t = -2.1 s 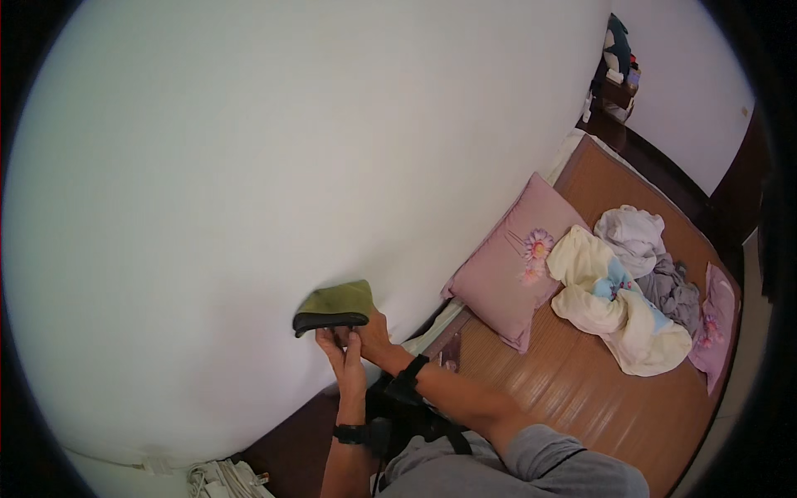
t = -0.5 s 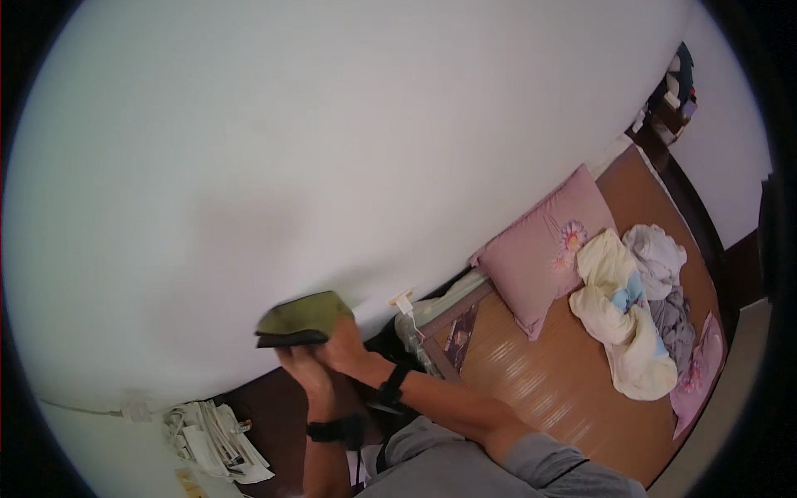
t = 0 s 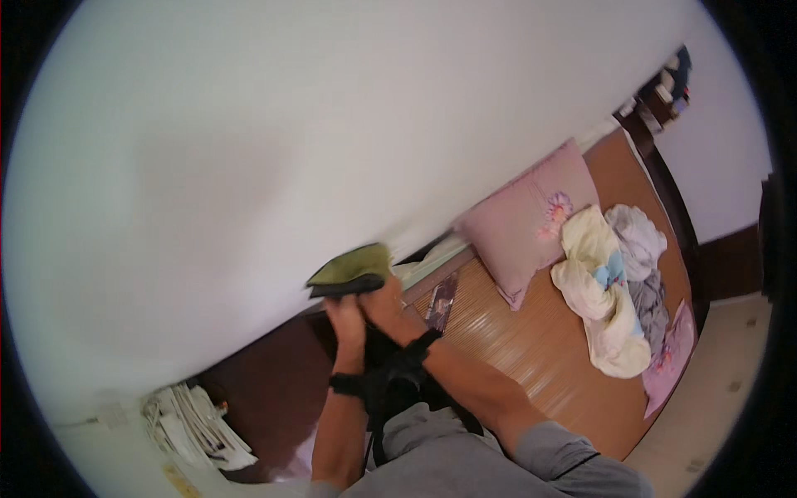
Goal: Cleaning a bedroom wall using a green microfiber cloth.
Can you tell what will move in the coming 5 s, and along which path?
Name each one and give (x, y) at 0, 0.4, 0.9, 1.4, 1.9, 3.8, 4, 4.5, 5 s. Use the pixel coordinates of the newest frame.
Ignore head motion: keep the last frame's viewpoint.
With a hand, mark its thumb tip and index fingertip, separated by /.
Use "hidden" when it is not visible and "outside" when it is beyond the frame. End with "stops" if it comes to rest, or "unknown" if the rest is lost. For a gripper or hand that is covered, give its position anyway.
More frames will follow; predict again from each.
green microfiber cloth: (351, 271) (292, 305) (323, 296) (346, 288) (273, 313) hidden hidden outside outside
left hand: (350, 282)/(343, 269) (289, 317)/(278, 304) (302, 309)/(311, 293) (335, 300)/(335, 286) (263, 325)/(260, 305) unknown
right hand: (359, 279)/(361, 268) (295, 322)/(289, 303) (319, 318)/(319, 296) (345, 304)/(345, 289) (282, 331)/(273, 310) unknown

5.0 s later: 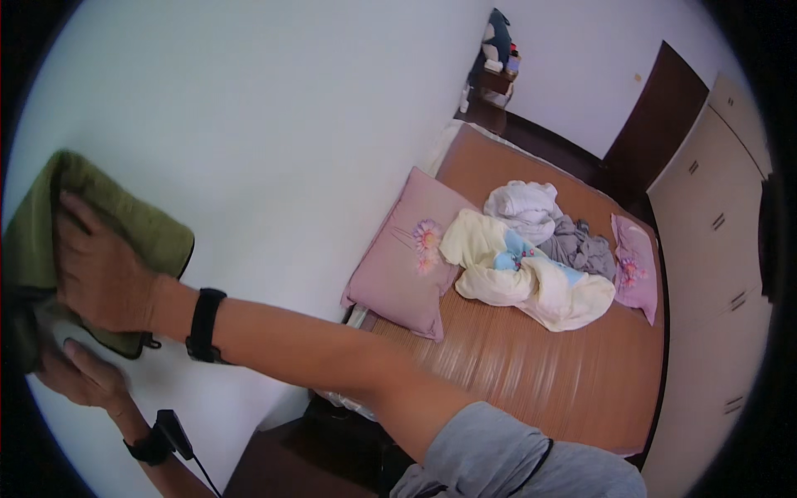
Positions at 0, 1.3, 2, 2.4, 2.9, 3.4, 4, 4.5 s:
green microfiber cloth: (93, 255) (88, 252) (98, 265) (37, 180) (82, 237) (90, 264) (181, 227) (157, 262)
left hand: (66, 344)/(37, 323) (96, 323)/(65, 304) (88, 325)/(54, 307) (83, 330)/(59, 304) (82, 334)/(55, 310) (85, 323)/(56, 310) (80, 329)/(53, 302) (61, 322)/(47, 308)
right hand: (67, 301)/(69, 281) (83, 275)/(67, 243) (92, 288)/(74, 257) (24, 207)/(24, 173) (80, 268)/(60, 236) (91, 289)/(67, 259) (178, 245)/(164, 211) (110, 216)/(109, 187)

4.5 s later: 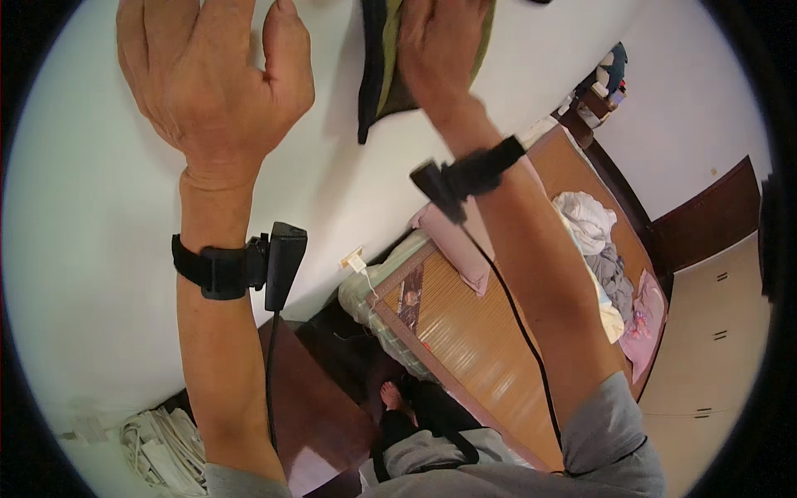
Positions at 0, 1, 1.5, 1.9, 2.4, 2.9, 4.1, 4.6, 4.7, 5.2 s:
green microfiber cloth: (417, 44) (408, 37) outside (408, 45) (438, 6) (437, 37) (572, 53) outside outside outside
left hand: (229, 14)/outside (228, 41)/(252, 19) (393, 58)/(363, 49) (411, 50)/(401, 59) (369, 27)/(398, 38) (389, 46)/(381, 62) (583, 116)/(541, 43) outside outside unknown
right hand: outside (381, 35)/outside outside (408, 74)/(387, 41) (497, 13)/outside (497, 28)/(496, 29) (600, 55)/(565, 19) outside outside outside

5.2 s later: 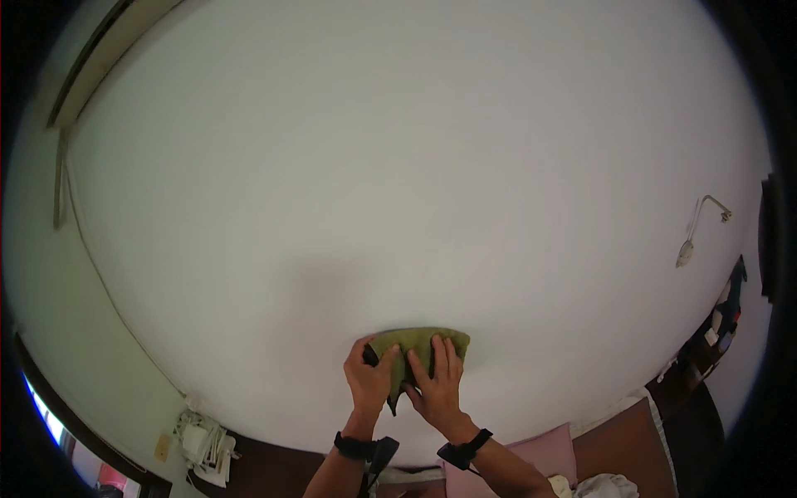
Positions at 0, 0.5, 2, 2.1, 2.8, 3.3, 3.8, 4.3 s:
green microfiber cloth: (415, 355) (407, 334) (398, 291) (391, 253) (356, 225) (349, 286) (342, 325) (363, 244)
left hand: (394, 347)/(381, 340) (395, 359)/(353, 326) (403, 328)/(374, 287) (402, 299)/(365, 250) (351, 279)/(323, 221) (345, 321)/(318, 279) (346, 349)/(311, 322) (352, 292)/(329, 239)
right hand: (409, 384)/(410, 354) (406, 333)/(395, 315) (408, 305)/(390, 289) (408, 277)/(389, 253) (377, 259)/(350, 238) (362, 311)/(352, 303) (359, 350)/(343, 343) (374, 278)/(365, 264)

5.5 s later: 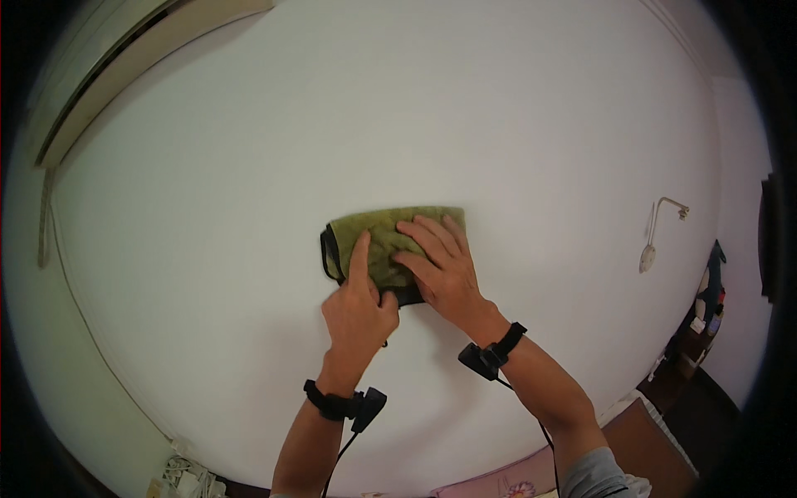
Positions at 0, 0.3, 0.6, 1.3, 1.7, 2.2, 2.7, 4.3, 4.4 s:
green microfiber cloth: (392, 251) (410, 310) (434, 240) (462, 230) (447, 344) (448, 326) (411, 294) (344, 419) (346, 417)
left hand: (381, 301)/(361, 244) (391, 344)/(382, 305) (417, 288)/(406, 238) (441, 271)/(436, 228) (432, 370)/(427, 345) (426, 352)/(426, 331) (390, 321)/(389, 307) (337, 430)/(328, 418) (338, 431)/(329, 419)
right hand: (415, 273)/(402, 260) (430, 329)/(416, 305) (460, 255)/(449, 232) (500, 243)/(493, 217) (479, 350)/(470, 336) (481, 332)/(474, 314) (451, 306)/(443, 289) (371, 428)/(361, 414) (373, 429)/(362, 414)

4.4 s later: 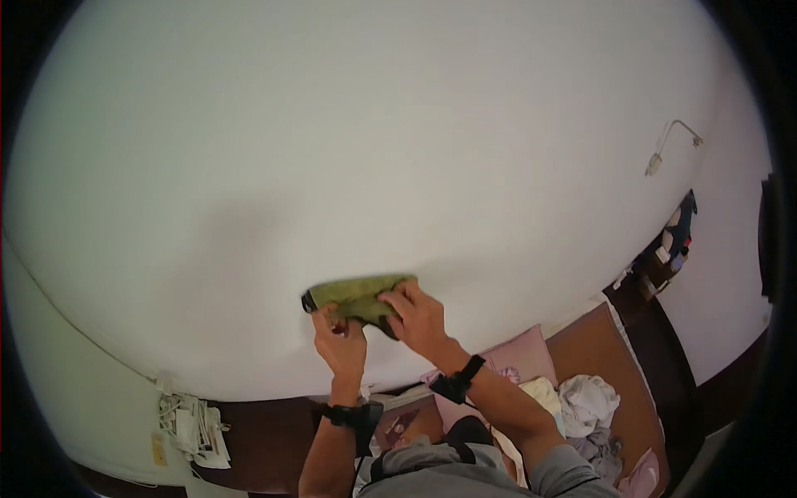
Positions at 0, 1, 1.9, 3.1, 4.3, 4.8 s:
green microfiber cloth: (360, 301) (409, 259) (438, 290) (474, 260) (490, 154) (478, 86)
left hand: (350, 322)/(338, 307) (419, 266)/(385, 260) (446, 290)/(430, 282) (488, 266)/(486, 263) (503, 158)/(502, 144) (495, 82)/(499, 63)
right hand: (394, 313)/(384, 296) (443, 275)/(443, 254) (459, 305)/(463, 289) (485, 286)/(493, 274) (512, 196)/(518, 178) (509, 139)/(514, 119)

